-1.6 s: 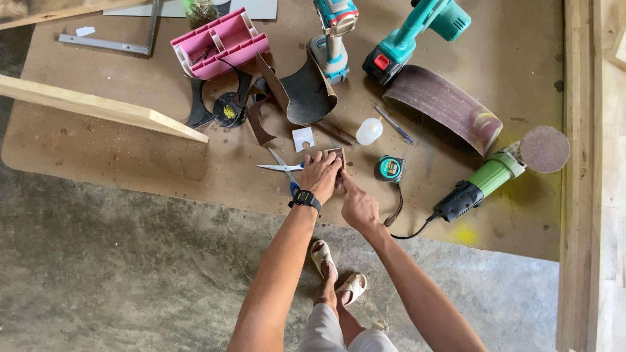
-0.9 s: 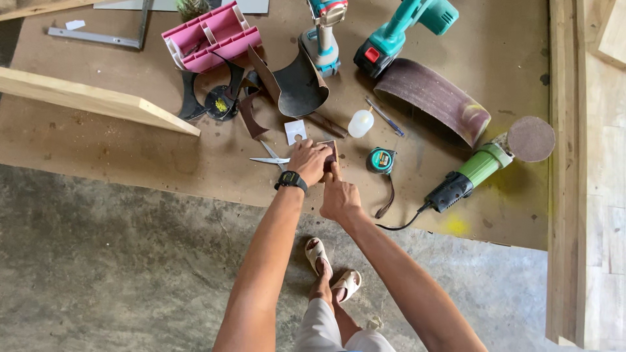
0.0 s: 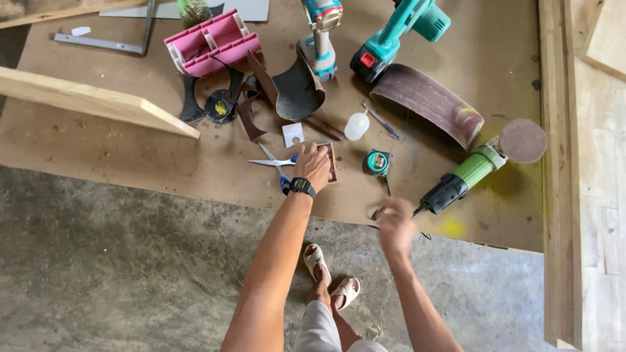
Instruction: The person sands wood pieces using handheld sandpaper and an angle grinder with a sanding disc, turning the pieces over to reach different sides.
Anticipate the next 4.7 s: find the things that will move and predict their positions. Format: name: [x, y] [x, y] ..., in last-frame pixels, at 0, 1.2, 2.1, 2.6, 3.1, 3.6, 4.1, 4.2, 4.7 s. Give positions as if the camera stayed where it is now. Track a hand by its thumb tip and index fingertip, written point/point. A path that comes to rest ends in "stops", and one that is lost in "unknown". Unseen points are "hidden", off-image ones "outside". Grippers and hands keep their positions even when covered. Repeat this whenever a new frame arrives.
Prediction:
left hand: [328, 174]/[325, 160] [323, 168]/[322, 165] [326, 172]/[323, 163] [329, 175]/[327, 157] [330, 176]/[327, 167] [330, 175]/[323, 167] [324, 160]/[331, 161] [322, 153]/[329, 156] [324, 140]/[333, 148]
right hand: [387, 217]/[386, 197] [453, 215]/[461, 214] [456, 215]/[464, 213] [456, 216]/[464, 215] [456, 215]/[465, 216] [451, 224]/[456, 212] [340, 188]/[332, 174] [340, 185]/[330, 175] [346, 171]/[335, 173]

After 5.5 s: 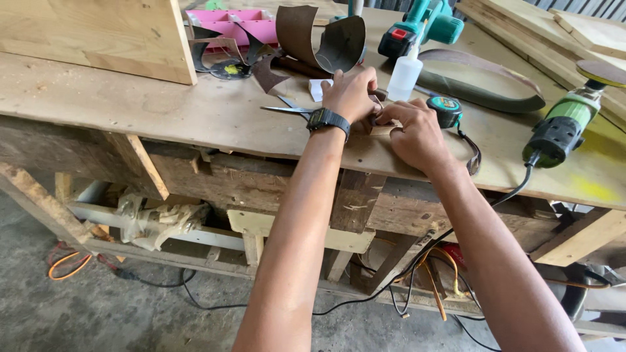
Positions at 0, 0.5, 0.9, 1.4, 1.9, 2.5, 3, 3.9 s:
left hand: [379, 106]/[371, 91] [368, 99]/[349, 85] [360, 99]/[355, 89] [368, 97]/[355, 96] [365, 99]/[354, 98] [367, 106]/[373, 113] [367, 110]/[371, 121] [372, 105]/[366, 120]

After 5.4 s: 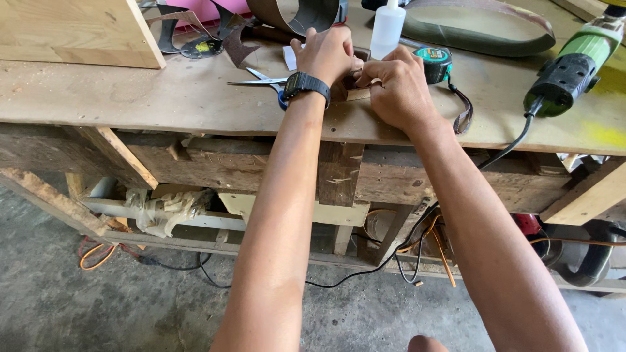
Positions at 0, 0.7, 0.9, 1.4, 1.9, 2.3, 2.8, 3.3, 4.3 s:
small wooden block with sandpaper: [354, 80] [351, 79] [350, 77] [360, 51] [362, 56] [359, 55] [362, 55] [362, 53] [355, 54]
left hand: [359, 62]/[346, 59] [343, 65]/[343, 61] [345, 51]/[339, 53] [370, 26]/[373, 13] [378, 37]/[364, 34] [370, 38]/[379, 15] [371, 34]/[372, 22] [366, 25]/[357, 35] [356, 38]/[348, 43]
right hand: [380, 84]/[358, 81] [379, 84]/[356, 80] [382, 84]/[358, 86] [365, 53]/[396, 33] [357, 71]/[378, 70] [352, 72]/[370, 68] [355, 68]/[373, 72] [363, 62]/[371, 65] [365, 56]/[367, 66]

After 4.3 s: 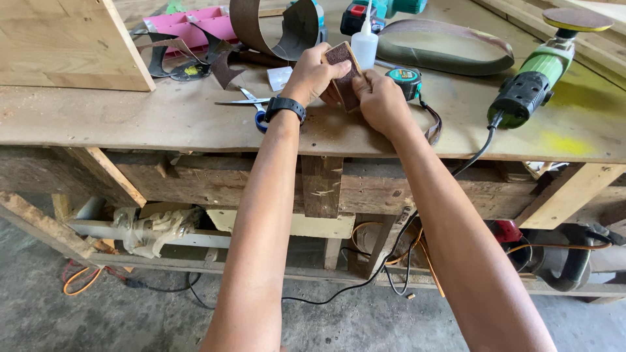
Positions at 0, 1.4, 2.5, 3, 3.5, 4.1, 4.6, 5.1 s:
small wooden block with sandpaper: [346, 76] [341, 98] [349, 124] [349, 127] [345, 120] [347, 120] [347, 113] [351, 113]
left hand: [347, 62]/[340, 67] [326, 77]/[327, 82] [354, 140]/[346, 117] [352, 126]/[348, 123] [358, 117]/[333, 105] [341, 116]/[334, 118] [356, 109]/[335, 102] [358, 101]/[336, 98]
right hand: [356, 78]/[358, 87] [341, 115]/[345, 93] [368, 159]/[361, 125] [355, 168]/[357, 135] [373, 167]/[360, 127] [381, 153]/[362, 112] [380, 154]/[360, 112] [356, 120]/[380, 123]

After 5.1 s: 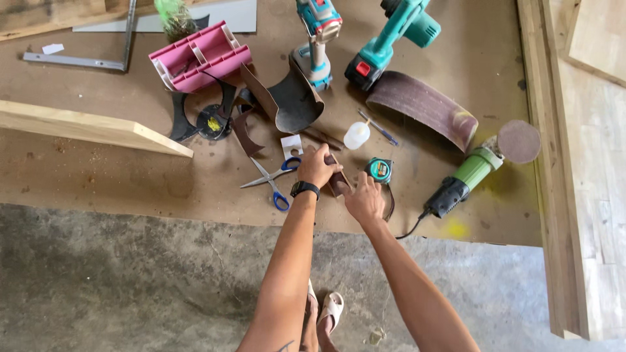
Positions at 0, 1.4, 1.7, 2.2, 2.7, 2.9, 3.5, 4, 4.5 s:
small wooden block with sandpaper: [336, 177] [322, 160] [293, 143] [227, 89] [169, 20] [165, 20] [184, 25] [156, 20] [161, 43]
left hand: [342, 168]/[327, 160] [322, 170]/[310, 149] [303, 153]/[281, 142] [239, 104]/[211, 90] [183, 28]/[152, 13] [183, 26]/[149, 6] [188, 45]/[169, 39] [179, 37]/[150, 16] [163, 53]/[148, 20]
right hand: [339, 188]/[356, 184] [326, 166]/[329, 166] [300, 155]/[316, 150] [236, 99]/[244, 84] [186, 11]/[171, 1] [189, 21]/[177, 7] outside [154, 38]/[160, 16] [160, 65]/[161, 34]

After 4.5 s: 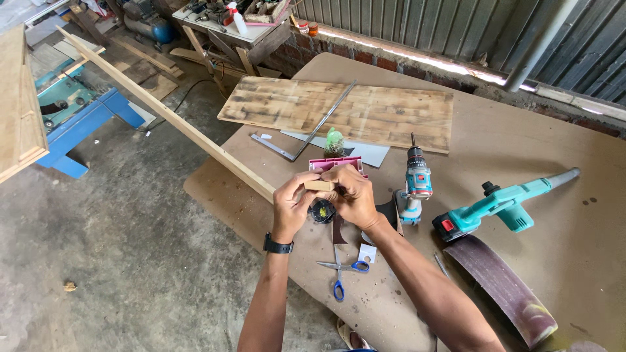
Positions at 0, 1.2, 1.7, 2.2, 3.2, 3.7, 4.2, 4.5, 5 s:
small wooden block with sandpaper: [320, 185] [308, 182] [318, 175] [318, 182] [317, 186] [307, 187] [308, 191] [310, 195] [321, 203]
left hand: [319, 188]/[320, 175] [311, 185]/[297, 171] [335, 199]/[302, 153] [321, 192]/[303, 158] [318, 189]/[313, 175] [307, 188]/[300, 178] [306, 192]/[299, 184] [307, 195]/[300, 187] [310, 208]/[305, 194]
right hand: [315, 193]/[322, 183] [311, 196]/[318, 191] [334, 166]/[312, 173] [334, 176]/[313, 178] [323, 194]/[328, 188] [315, 192]/[321, 186] [316, 191]/[322, 184] [317, 191]/[324, 187] [329, 193]/[335, 192]

